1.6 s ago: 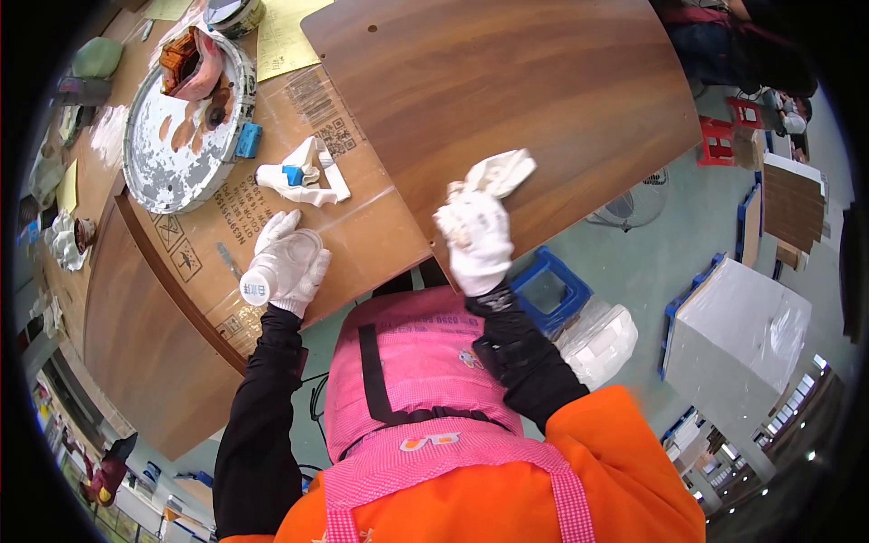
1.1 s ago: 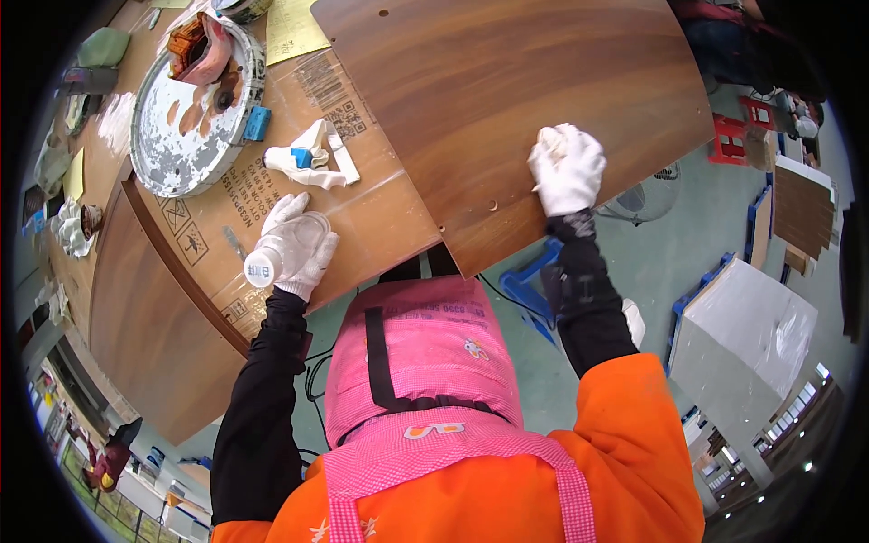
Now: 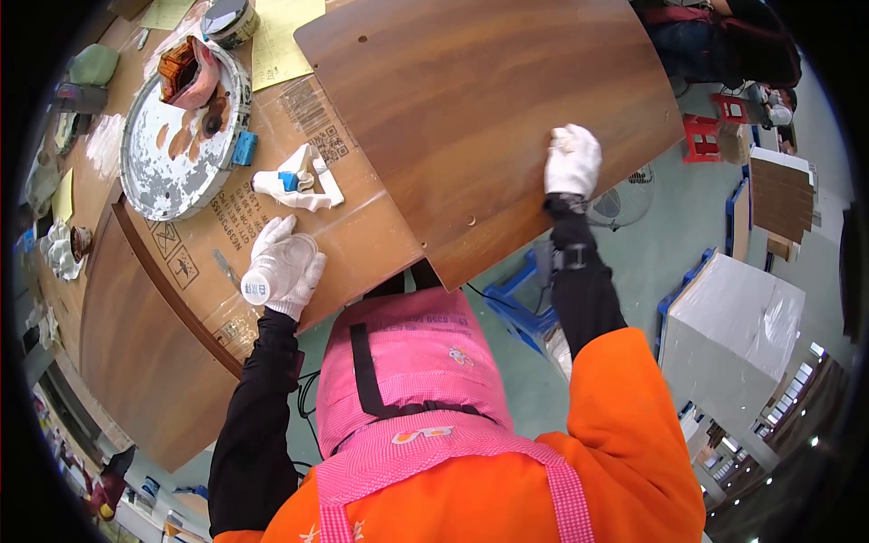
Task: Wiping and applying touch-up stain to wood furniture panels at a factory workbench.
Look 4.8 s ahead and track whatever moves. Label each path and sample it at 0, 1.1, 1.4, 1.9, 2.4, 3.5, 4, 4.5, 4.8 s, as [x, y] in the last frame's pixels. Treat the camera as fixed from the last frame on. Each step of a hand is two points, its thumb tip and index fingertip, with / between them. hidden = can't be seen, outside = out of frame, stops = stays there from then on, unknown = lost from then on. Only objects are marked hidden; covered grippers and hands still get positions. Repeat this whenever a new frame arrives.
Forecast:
crumpled white wiping rag: [563, 138] [479, 252] [574, 175] [673, 118] [631, 139] [632, 177] [576, 49] [533, 31] [533, 31]
clear plastic bottle with white cap: [278, 267] [266, 262] [336, 283] [505, 130] [438, 122] [453, 110] [484, 106] [500, 95] [500, 95]
left hand: [323, 258]/[287, 221] [304, 251]/[276, 226] [368, 282]/[333, 239] [444, 146]/[419, 121] [407, 140]/[381, 135] [413, 132]/[388, 120] [475, 123]/[428, 112] [334, 190]/[314, 192] [334, 205]/[328, 222]
right hand: [551, 143]/[560, 137] [470, 267]/[469, 261] [552, 182]/[560, 162] [663, 114]/[669, 113] [619, 156]/[621, 146] [621, 188]/[623, 178] [564, 52]/[558, 38] [568, 84]/[566, 73] [542, 171]/[536, 165]

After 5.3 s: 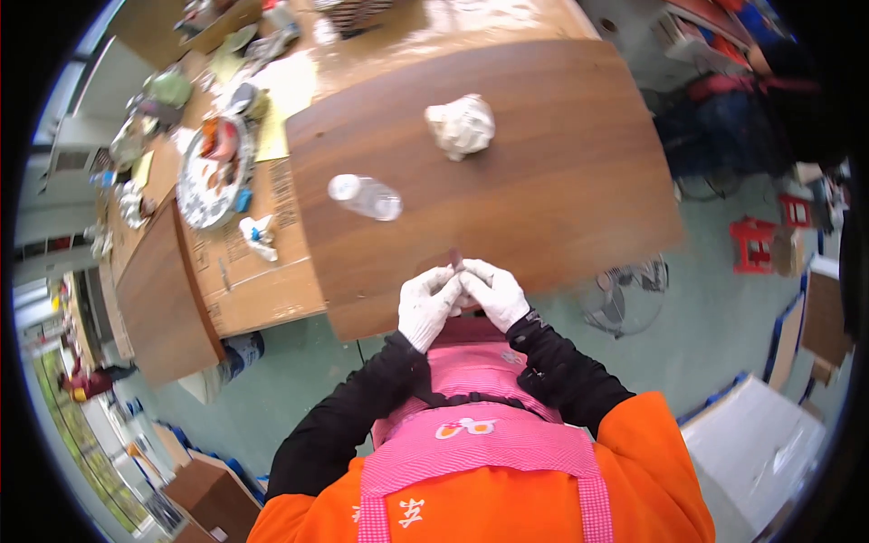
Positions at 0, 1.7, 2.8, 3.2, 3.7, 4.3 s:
small scraper blade with white handle: [456, 265] [669, 236] [669, 231] [671, 240] [622, 262] [669, 236]
right hand: [461, 279]/[452, 270] [666, 236]/[664, 239] [668, 234]/[665, 237] [665, 244]/[657, 252] [626, 260]/[623, 268] [661, 240]/[655, 248]

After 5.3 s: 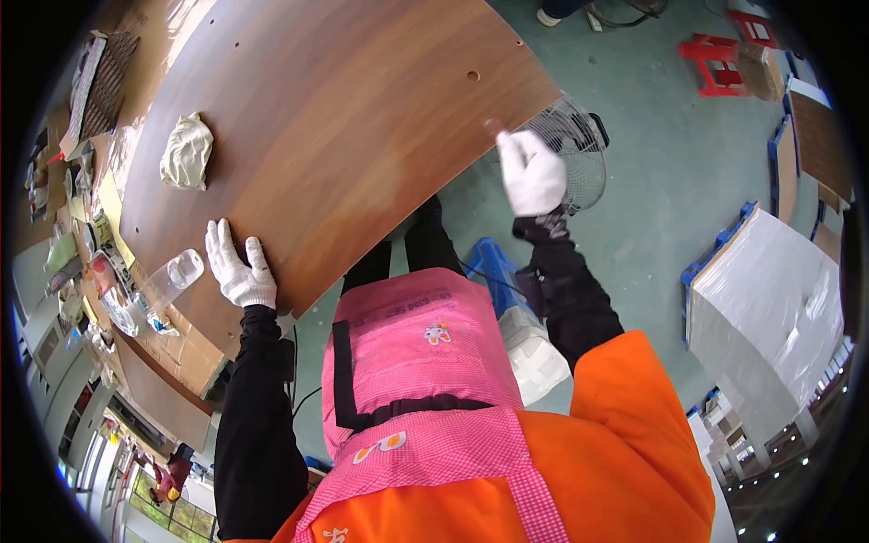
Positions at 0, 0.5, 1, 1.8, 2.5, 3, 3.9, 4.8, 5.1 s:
small scraper blade with white handle: [497, 132] [426, 194] [371, 264] [363, 254] [376, 241] [350, 193] outside outside outside
right hand: [495, 140]/[501, 155] [432, 196]/[443, 208] [383, 251]/[400, 255] [369, 256]/[384, 264] [374, 255]/[382, 259] [381, 192]/[363, 169] outside outside outside

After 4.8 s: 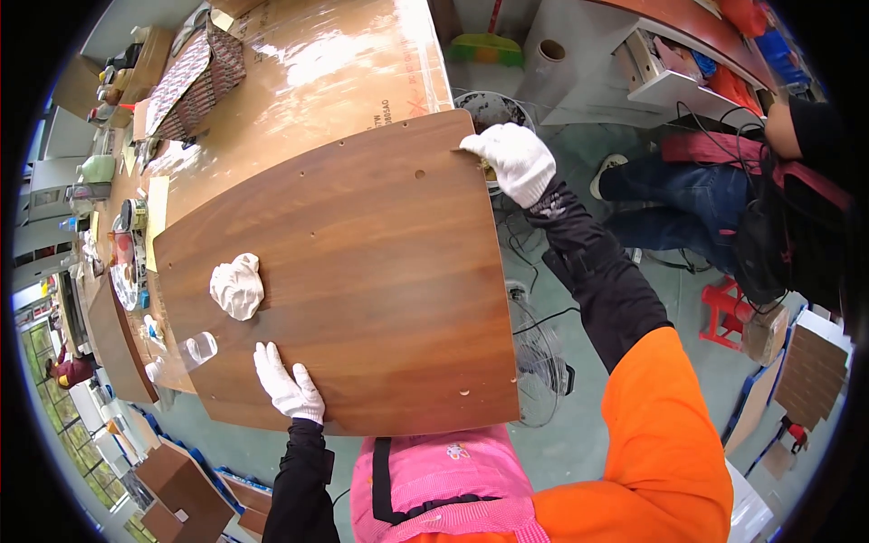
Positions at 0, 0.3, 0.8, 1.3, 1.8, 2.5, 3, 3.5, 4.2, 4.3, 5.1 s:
small scraper blade with white handle: [463, 148] [479, 235] [504, 401] [493, 446] [470, 429] [316, 419] [259, 412] [220, 410] [258, 409] [233, 408] [178, 220]
right hand: [488, 154]/[466, 144] [499, 239]/[484, 228] [518, 407]/[512, 398] [494, 454]/[489, 446] [464, 432]/[474, 426] [316, 422]/[313, 427] [266, 417]/[263, 418] [231, 414]/[226, 414] [256, 413]/[254, 418] [236, 415]/[231, 419] [182, 225]/[177, 217]

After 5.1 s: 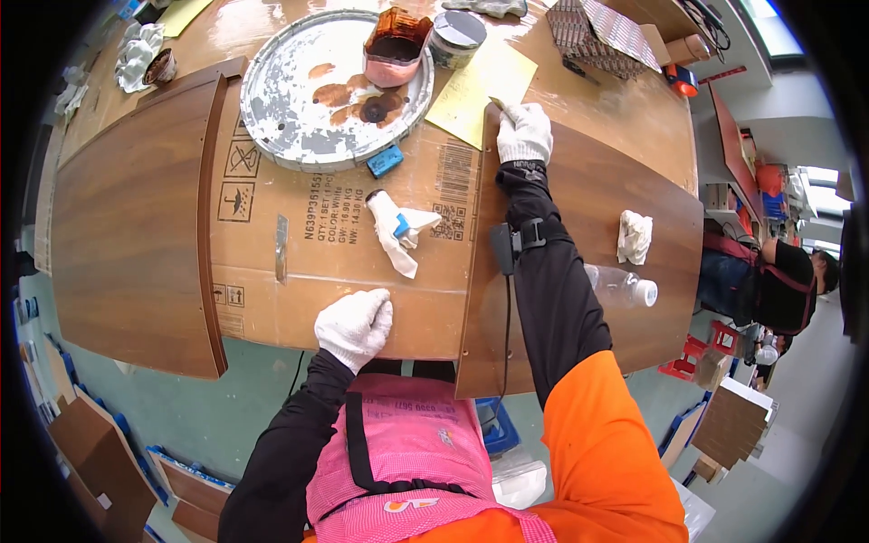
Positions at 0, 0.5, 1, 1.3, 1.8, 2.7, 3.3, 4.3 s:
small scraper blade with white handle: [500, 106] [471, 169] [459, 332] [447, 414] [446, 427] [566, 402] [467, 380] [339, 277]
left hand: [385, 304]/[384, 297] [385, 303]/[383, 295] [383, 295]/[381, 286] [379, 290]/[376, 280] [378, 289]/[374, 277] [526, 394]/[559, 363] [448, 393]/[443, 370] [303, 332]/[317, 360]
right hand: [503, 115]/[501, 101] [489, 188]/[473, 173] [470, 344]/[461, 333] [461, 418]/[452, 409] [468, 425]/[458, 420] [572, 400]/[571, 383] [489, 374]/[466, 361] [515, 303]/[543, 301]

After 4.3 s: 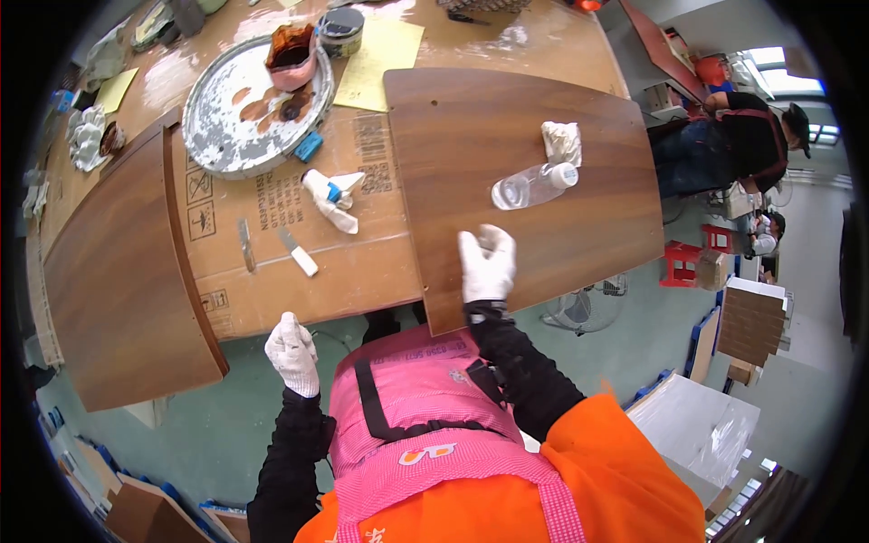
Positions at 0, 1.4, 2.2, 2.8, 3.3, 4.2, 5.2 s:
clear plastic bottle with white cap: [534, 186] [187, 216] [186, 204] stops
white cloth dauber with blue tape: [333, 195] [351, 153] [326, 50] [298, 51] [293, 58] [304, 33] [361, 56]
left hand: [283, 313]/[302, 336] [226, 220]/[192, 223] [298, 202]/[270, 179] [268, 281]/[246, 264] stops
right hand: [460, 234]/[488, 226] [361, 159]/[356, 141] [312, 68]/[318, 53] [299, 71]/[292, 50] [296, 74]/[292, 54] [294, 44]/[295, 24] [377, 33]/[351, 43]

